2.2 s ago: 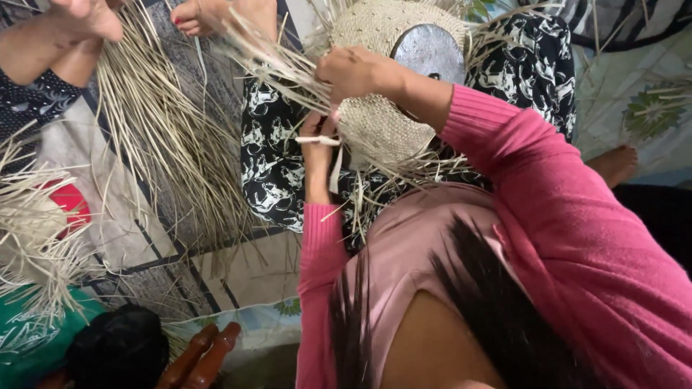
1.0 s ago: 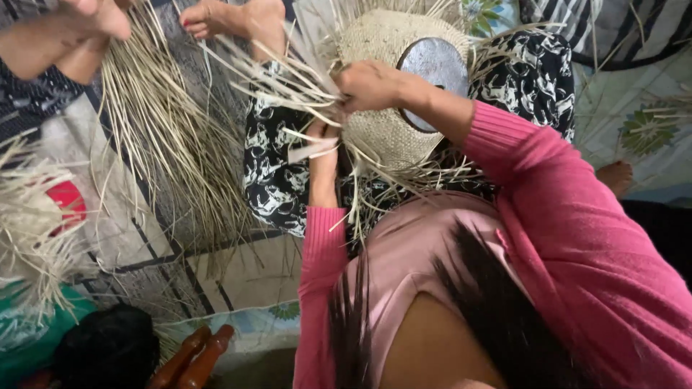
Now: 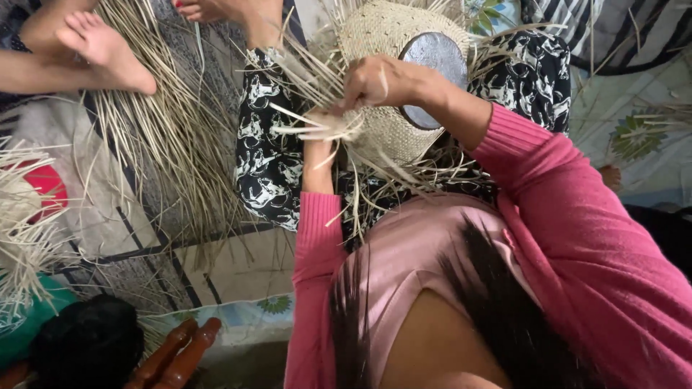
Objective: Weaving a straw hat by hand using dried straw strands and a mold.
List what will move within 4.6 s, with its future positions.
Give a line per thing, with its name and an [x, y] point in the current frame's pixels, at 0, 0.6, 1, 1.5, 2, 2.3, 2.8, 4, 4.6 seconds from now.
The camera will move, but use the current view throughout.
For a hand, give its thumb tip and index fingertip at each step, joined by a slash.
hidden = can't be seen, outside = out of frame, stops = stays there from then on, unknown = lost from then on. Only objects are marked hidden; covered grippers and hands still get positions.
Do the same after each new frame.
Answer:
partly woven straw hat on mold: [400, 78] [396, 89] [400, 85] [401, 88] [398, 87] [398, 92] [392, 86] [399, 90] [385, 85]
left hand: [347, 110]/[348, 103] [346, 108]/[346, 103] [343, 107]/[344, 121] [350, 107]/[347, 98] [349, 104]/[351, 103] [353, 106]/[346, 88] [348, 101]/[350, 102] [350, 102]/[353, 99] [359, 99]/[346, 93]
right hand: [353, 93]/[359, 100] [345, 93]/[350, 92] [355, 87]/[356, 96] [347, 93]/[352, 90] [352, 85]/[353, 82] [344, 83]/[348, 83] [359, 103]/[368, 109] [340, 72]/[342, 71] [416, 138]/[405, 135]

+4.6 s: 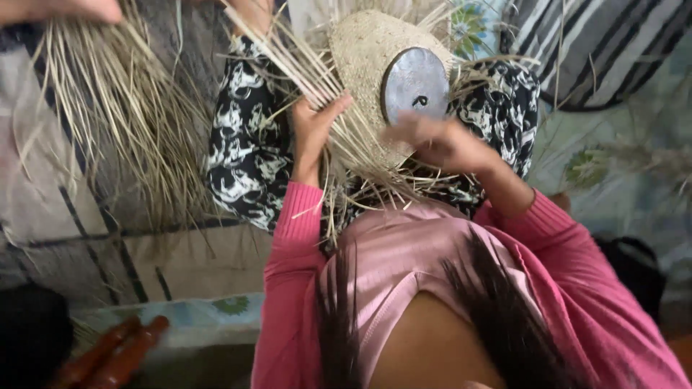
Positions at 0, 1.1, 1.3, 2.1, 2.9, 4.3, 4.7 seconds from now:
partly woven straw hat on mold: [387, 89] [385, 93] [386, 87] [370, 84] [432, 87] stops
thin dried straw strand: hidden hidden hidden hidden hidden [493, 159] [464, 138]
left hand: [357, 98]/[344, 91] [317, 114]/[320, 115] [311, 108]/[318, 114] [328, 128]/[303, 113] [347, 145]/[357, 117] [450, 180]/[456, 186] [419, 139]/[432, 145]
right hand: [410, 145]/[401, 140] [371, 191]/[345, 176] [378, 181]/[348, 171] [404, 191]/[381, 182] [555, 59]/[558, 61] [491, 178]/[481, 147] [504, 133]/[497, 137]

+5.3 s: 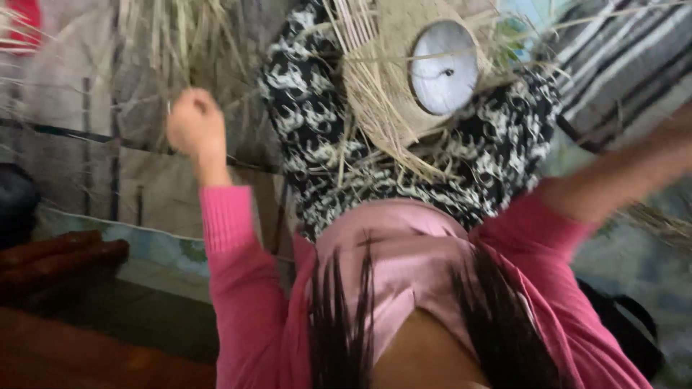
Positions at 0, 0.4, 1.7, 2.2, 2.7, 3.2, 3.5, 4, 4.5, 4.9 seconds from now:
partly woven straw hat on mold: [413, 67] [413, 67] [413, 67] [413, 67] [400, 77] [401, 75] [404, 76] [407, 78] [412, 77] [413, 78]
thin dried straw strand: [189, 97] [341, 131] [363, 54] [345, 80] [356, 78] [350, 81] [316, 100] [345, 78] [357, 79] [351, 70]
left hand: [197, 94]/[204, 107] [339, 109]/[351, 109] [302, 80]/[306, 82] [314, 91]/[318, 97] [340, 91]/[338, 93] [333, 97]/[319, 107] [274, 130]/[273, 138] [315, 85]/[315, 79] [338, 87]/[332, 103] [338, 87]/[340, 86]
right hand: [675, 52]/[668, 35] [334, 154]/[333, 149] [442, 13]/[440, 8] [388, 55]/[387, 43] [369, 71]/[375, 72] [370, 74]/[379, 70] [372, 72]/[379, 66] [371, 71]/[383, 68] [370, 74]/[379, 69] [378, 53]/[380, 60]

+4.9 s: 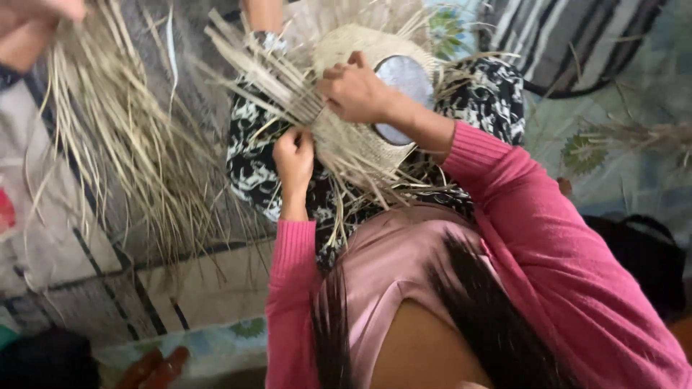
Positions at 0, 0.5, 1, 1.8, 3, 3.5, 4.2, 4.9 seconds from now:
partly woven straw hat on mold: [373, 99] [364, 111] [366, 113] [362, 104] [349, 94] [344, 92] [341, 113] [341, 113]
dried straw strand: hidden hidden hidden hidden hidden [173, 202] [27, 374] [237, 178]
left hand: [307, 137]/[308, 134] [306, 137]/[310, 147] [306, 141]/[311, 150] [308, 139]/[309, 136] [252, 186]/[244, 185] [185, 217]/[181, 215] [19, 354]/[15, 346] [261, 150]/[258, 148]
right hand: [332, 93]/[337, 98] [453, 158]/[460, 159] [483, 62]/[494, 78] [322, 113]/[320, 108] [344, 193]/[344, 191] [336, 195]/[339, 195] [344, 168]/[322, 170] [280, 131]/[266, 132]

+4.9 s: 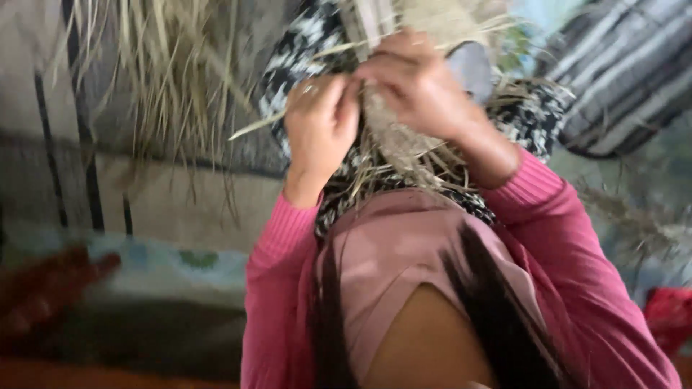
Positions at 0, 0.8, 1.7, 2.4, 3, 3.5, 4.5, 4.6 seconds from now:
dried straw strand: [308, 106] [282, 65] hidden hidden hidden hidden hidden hidden
dried straw strand: hidden hidden [194, 41] [337, 26] [217, 95] hidden hidden hidden
dried straw strand: hidden hidden hidden hidden hidden [194, 70] [140, 97] hidden
left hand: [351, 88]/[352, 84] [266, 85]/[273, 75] [214, 58]/[214, 56] [342, 58]/[338, 28] [250, 130]/[255, 127] [220, 92]/[205, 84] [155, 103]/[151, 98] [226, 152]/[222, 148]
right hand: [375, 77]/[363, 72] outside [470, 95]/[465, 81] [368, 68]/[362, 44] [444, 66]/[439, 62] [438, 91]/[434, 79] stops

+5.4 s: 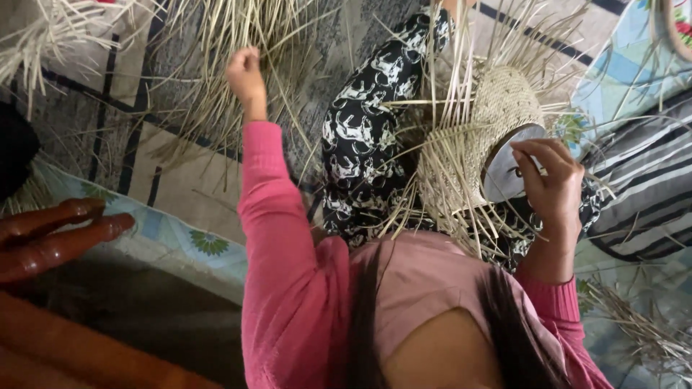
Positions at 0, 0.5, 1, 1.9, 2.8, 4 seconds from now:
few long straw strands: [251, 41] [268, 87] [242, 107] hidden hidden hidden
left hand: [254, 54]/[257, 54] [285, 89]/[280, 98] [265, 118]/[269, 106] [295, 88]/[295, 77] [286, 102]/[284, 95] [308, 110]/[304, 97]

